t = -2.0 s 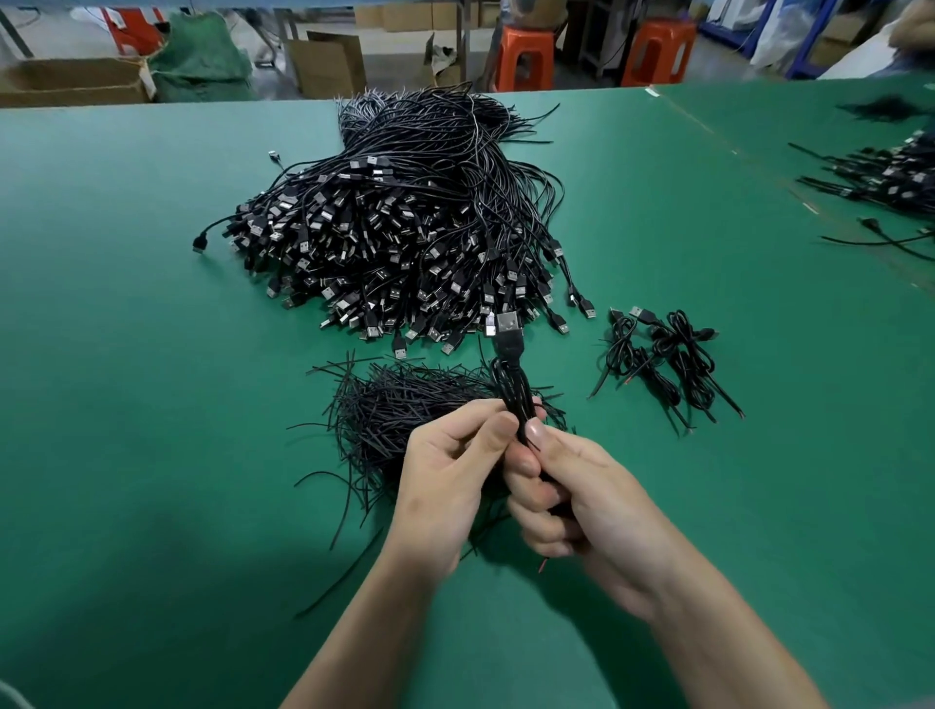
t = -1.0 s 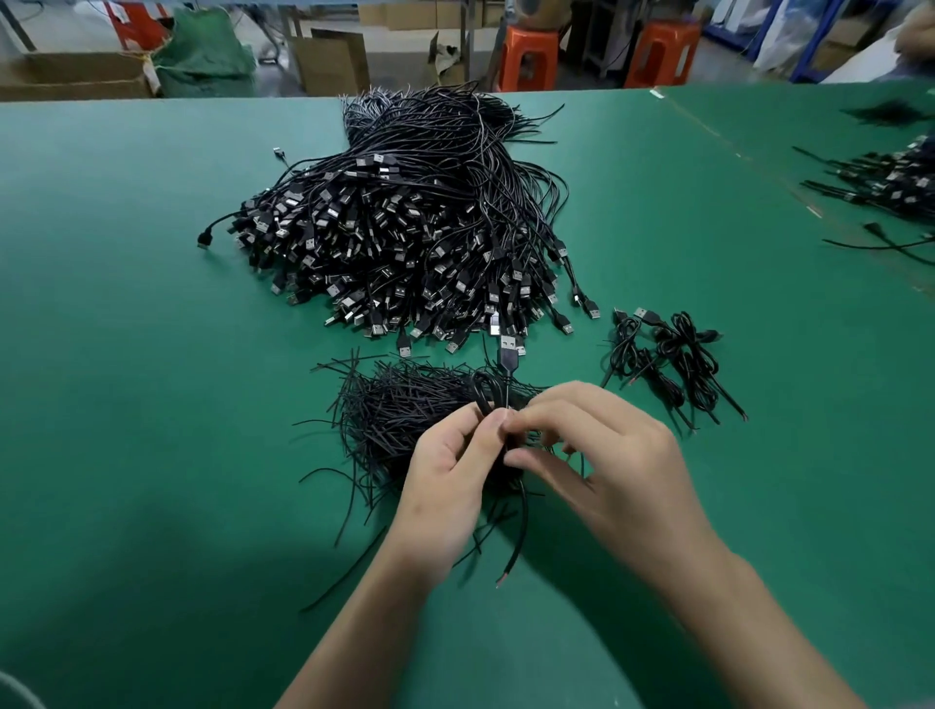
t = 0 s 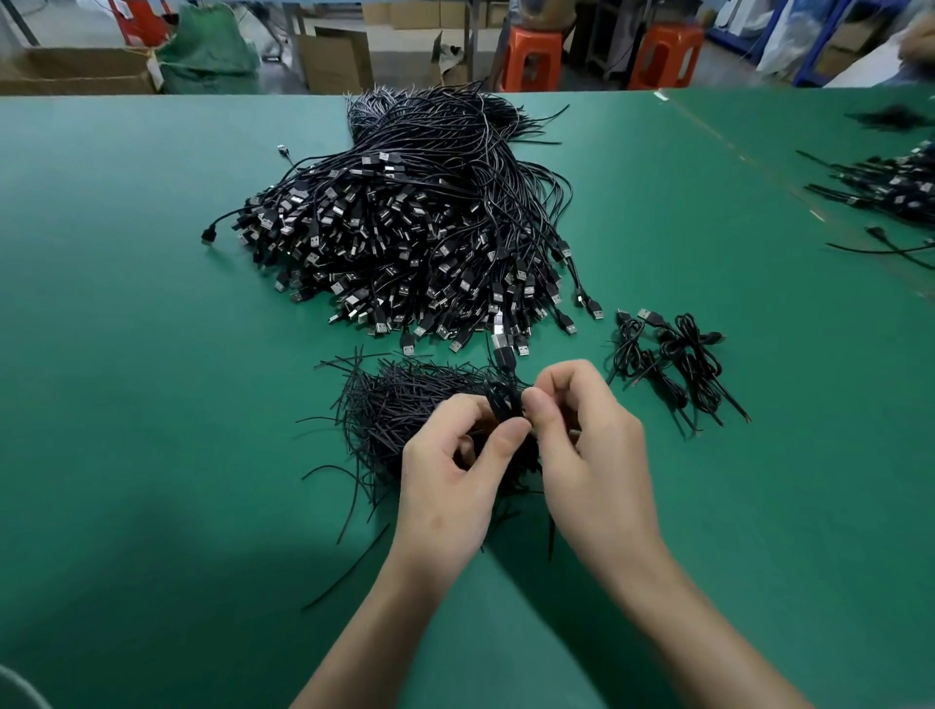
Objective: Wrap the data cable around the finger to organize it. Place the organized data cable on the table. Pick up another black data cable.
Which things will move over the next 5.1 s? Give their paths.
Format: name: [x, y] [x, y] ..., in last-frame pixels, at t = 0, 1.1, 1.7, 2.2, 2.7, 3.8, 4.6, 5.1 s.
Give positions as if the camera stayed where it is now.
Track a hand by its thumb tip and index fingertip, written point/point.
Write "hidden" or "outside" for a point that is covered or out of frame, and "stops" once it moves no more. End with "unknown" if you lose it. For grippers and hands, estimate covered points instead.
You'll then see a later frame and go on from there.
black USB data cable: [514, 412] [543, 416] [547, 403] [550, 419] [590, 437] [712, 332] stops
black USB data cable: hidden hidden hidden hidden hidden hidden [655, 435] [666, 485]
left hand: [520, 417]/[510, 424] [512, 416]/[551, 391] [542, 428]/[555, 380] [536, 400]/[555, 394] [539, 400]/[595, 396] [486, 320]/[470, 329] [604, 423]/[612, 420] [624, 345]/[616, 353]
right hand: [530, 390]/[535, 407] [553, 388]/[556, 409] [562, 387]/[555, 403] [560, 383]/[559, 403] [558, 420]/[565, 406] [613, 329]/[597, 331] [671, 419]/[724, 540] [645, 396]/[583, 511]

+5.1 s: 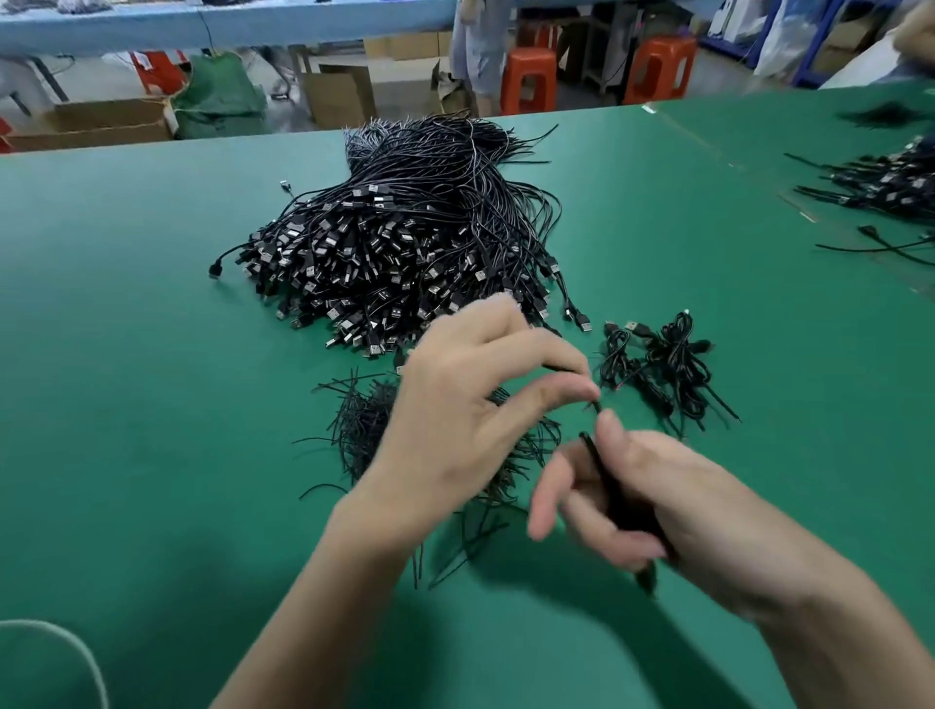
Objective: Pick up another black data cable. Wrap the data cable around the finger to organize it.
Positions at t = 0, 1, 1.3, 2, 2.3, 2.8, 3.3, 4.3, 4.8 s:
black USB data cable: [614, 490] [644, 367] [557, 464] [549, 479] [539, 472] [501, 412] [570, 430] [542, 443] [529, 421]
left hand: [574, 359]/[572, 366] [589, 466]/[590, 498] [551, 440]/[543, 457] [536, 445]/[526, 461] [544, 458]/[530, 461] [483, 402]/[478, 407] [546, 462]/[551, 458] [546, 408]/[569, 409] [530, 412]/[543, 382]
right hand: [587, 406]/[535, 517] [604, 365]/[561, 387] [550, 414]/[528, 495] [531, 470]/[527, 491] [533, 468]/[536, 488] [577, 416]/[587, 434] [562, 391]/[528, 437] [549, 428]/[517, 462] [532, 409]/[537, 460]

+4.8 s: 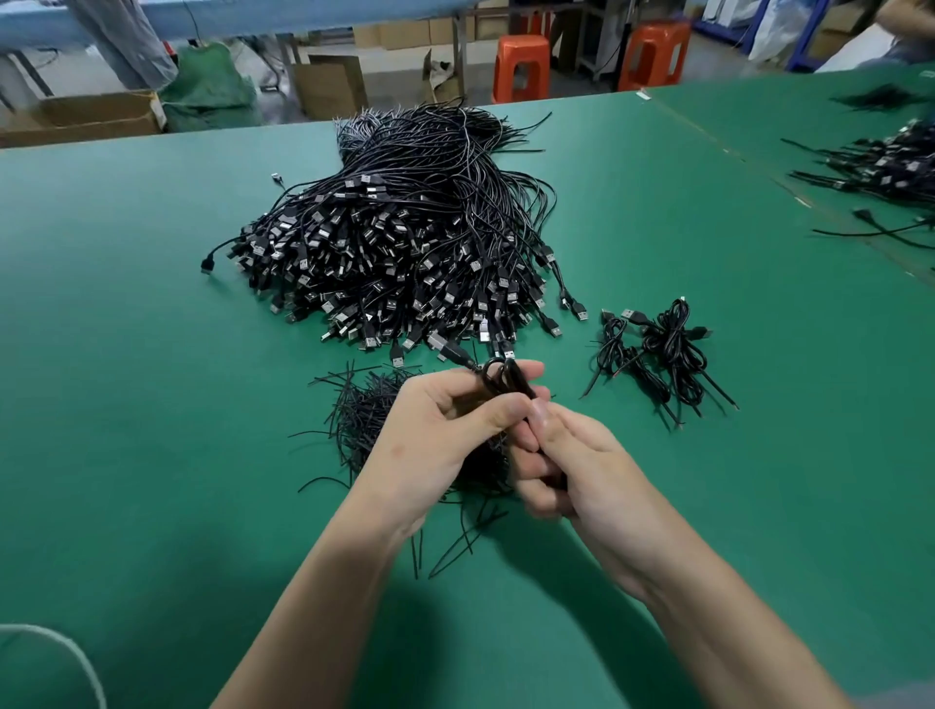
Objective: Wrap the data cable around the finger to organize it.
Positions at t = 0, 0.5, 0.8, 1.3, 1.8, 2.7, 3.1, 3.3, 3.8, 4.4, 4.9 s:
black USB data cable: [526, 409] [576, 389] [562, 392] [554, 399] [549, 407] [530, 399] [549, 401] [527, 404] [519, 416] [531, 416] [522, 434]
black twist tie: hidden hidden hidden hidden [452, 417] [496, 404] [509, 407] [507, 408] [512, 432] [521, 442] [520, 450]
left hand: [527, 400]/[540, 370] [440, 448]/[438, 438] [454, 450]/[443, 451] [444, 430]/[445, 430] [442, 414]/[446, 414] [475, 389]/[486, 388] [491, 408]/[492, 400] [490, 410]/[499, 403] [502, 428]/[523, 435] [514, 442]/[529, 424] [526, 446]/[523, 433]
right hand: [528, 398]/[535, 448] [578, 388]/[567, 436] [564, 389]/[552, 440] [557, 397]/[545, 448] [549, 406]/[542, 456] [526, 397]/[508, 441] [545, 399]/[514, 429] [527, 400]/[524, 453] [523, 423]/[532, 443] [533, 414]/[535, 464] [517, 425]/[511, 491]

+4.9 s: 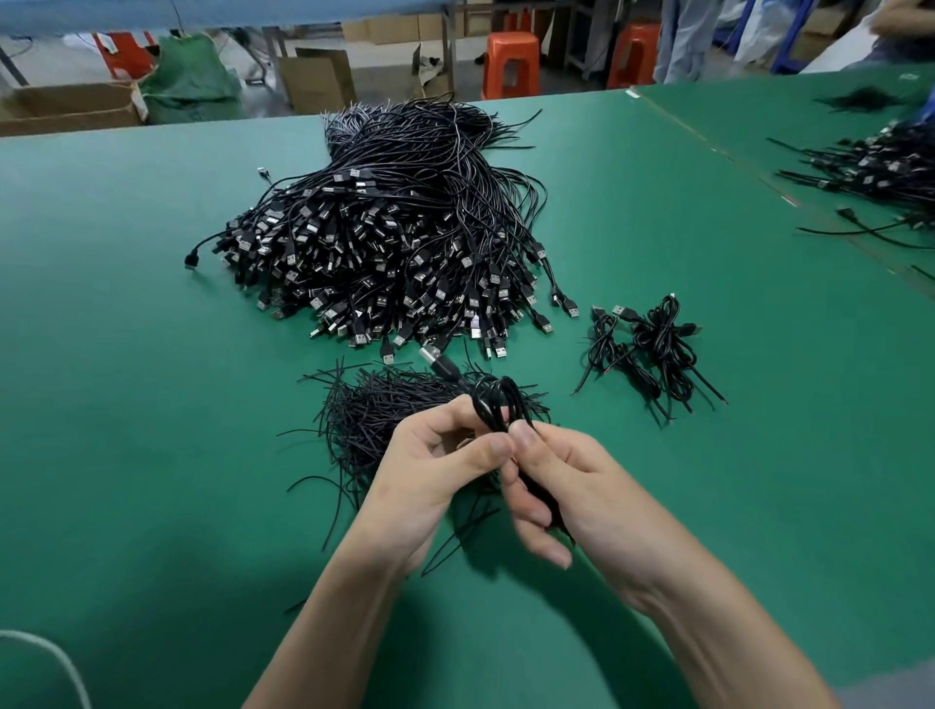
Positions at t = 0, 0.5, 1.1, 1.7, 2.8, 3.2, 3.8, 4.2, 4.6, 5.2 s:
black USB data cable: [514, 430] [540, 425] [516, 442] [511, 461] [513, 464] [510, 404] [519, 403] [511, 411] [496, 399] [490, 403]
black twist tie: [513, 446] [522, 451] [525, 461] [527, 464] [515, 464] [517, 401] [525, 403] [517, 397] [507, 398] [498, 401]
left hand: [519, 441]/[516, 428] [539, 448]/[541, 444] [520, 451]/[528, 431] [521, 456]/[529, 451] [522, 458]/[510, 485] [493, 413]/[515, 380] [490, 402]/[514, 366] [510, 404]/[513, 395] [505, 420]/[506, 390] [495, 418]/[471, 356]
right hand: [510, 421]/[504, 487] [532, 409]/[539, 474] [513, 430]/[524, 493] [517, 468]/[517, 509] [524, 447]/[527, 450] [515, 389]/[515, 392] [516, 394]/[520, 387] [520, 376]/[524, 384] [514, 379]/[517, 389] [502, 385]/[508, 394]

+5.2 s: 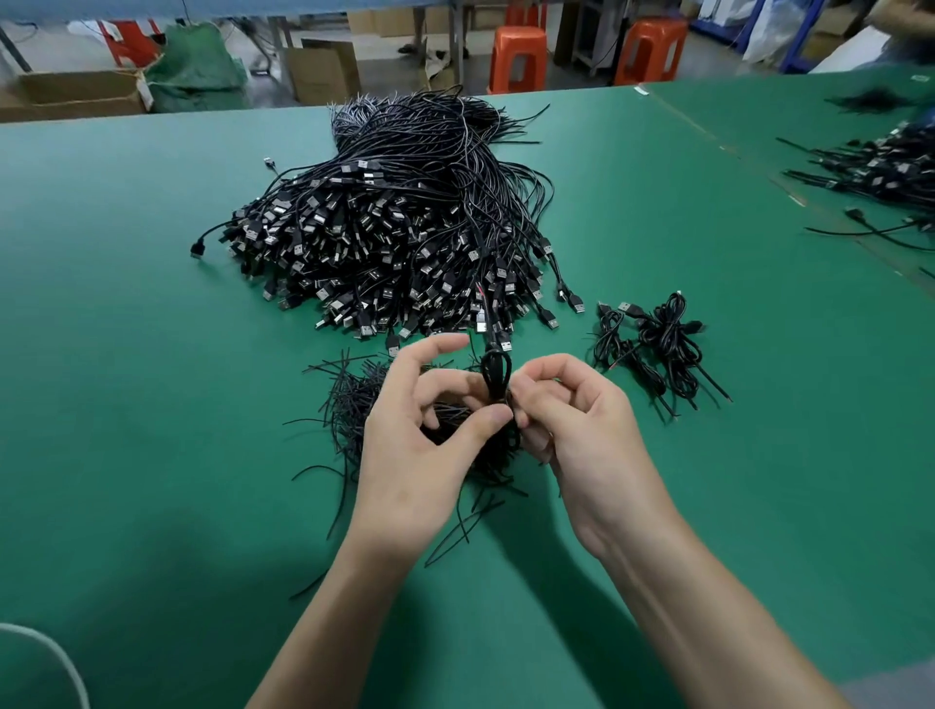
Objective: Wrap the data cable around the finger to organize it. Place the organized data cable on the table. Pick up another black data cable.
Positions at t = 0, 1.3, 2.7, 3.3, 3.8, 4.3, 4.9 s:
black USB data cable: [500, 395] [648, 314] [631, 325] stops
black USB data cable: hidden hidden [527, 321] [639, 342] [575, 362] [538, 411] [570, 333]
left hand: [504, 410]/[481, 348] [476, 308]/[483, 282] [497, 441]/[504, 399] [552, 400]/[558, 398] [503, 360]/[541, 346] [514, 358]/[496, 362] [528, 421]/[532, 440]
right hand: [510, 378]/[517, 386] [637, 316]/[640, 308] [525, 298]/[516, 330] [663, 251]/[603, 247] [575, 328]/[534, 349] [519, 344]/[485, 436] [557, 329]/[526, 360]

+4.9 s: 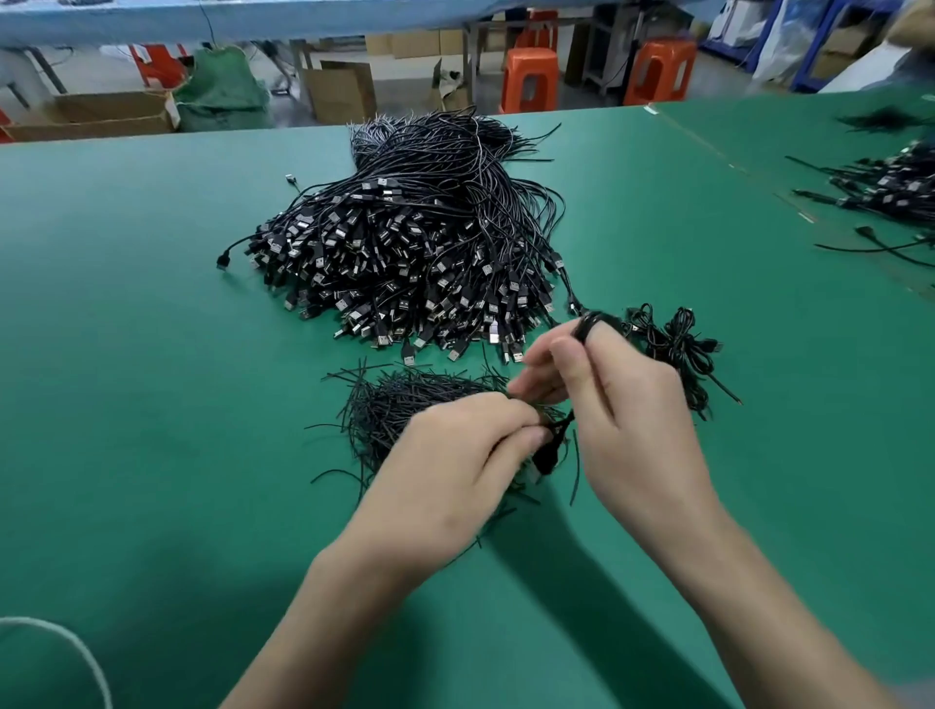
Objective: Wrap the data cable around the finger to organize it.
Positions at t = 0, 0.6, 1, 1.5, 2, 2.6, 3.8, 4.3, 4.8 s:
black USB data cable: [581, 344] [528, 447] [533, 442] [507, 425] [508, 436] [493, 466] [557, 405] [556, 420] [532, 457]
left hand: [540, 426]/[544, 445] [527, 422]/[516, 391] [505, 414]/[514, 409] [493, 385]/[496, 393] [436, 368]/[460, 347] [500, 457]/[476, 505] [533, 412]/[541, 422] [522, 401]/[543, 400] [522, 425]/[527, 454]
right hand: [570, 340]/[539, 369] [508, 456]/[476, 487] [510, 434]/[477, 462] [494, 444]/[485, 460] [503, 453]/[539, 467] [507, 455]/[513, 456] [544, 406]/[513, 399] [553, 396]/[529, 425] [518, 430]/[515, 487]

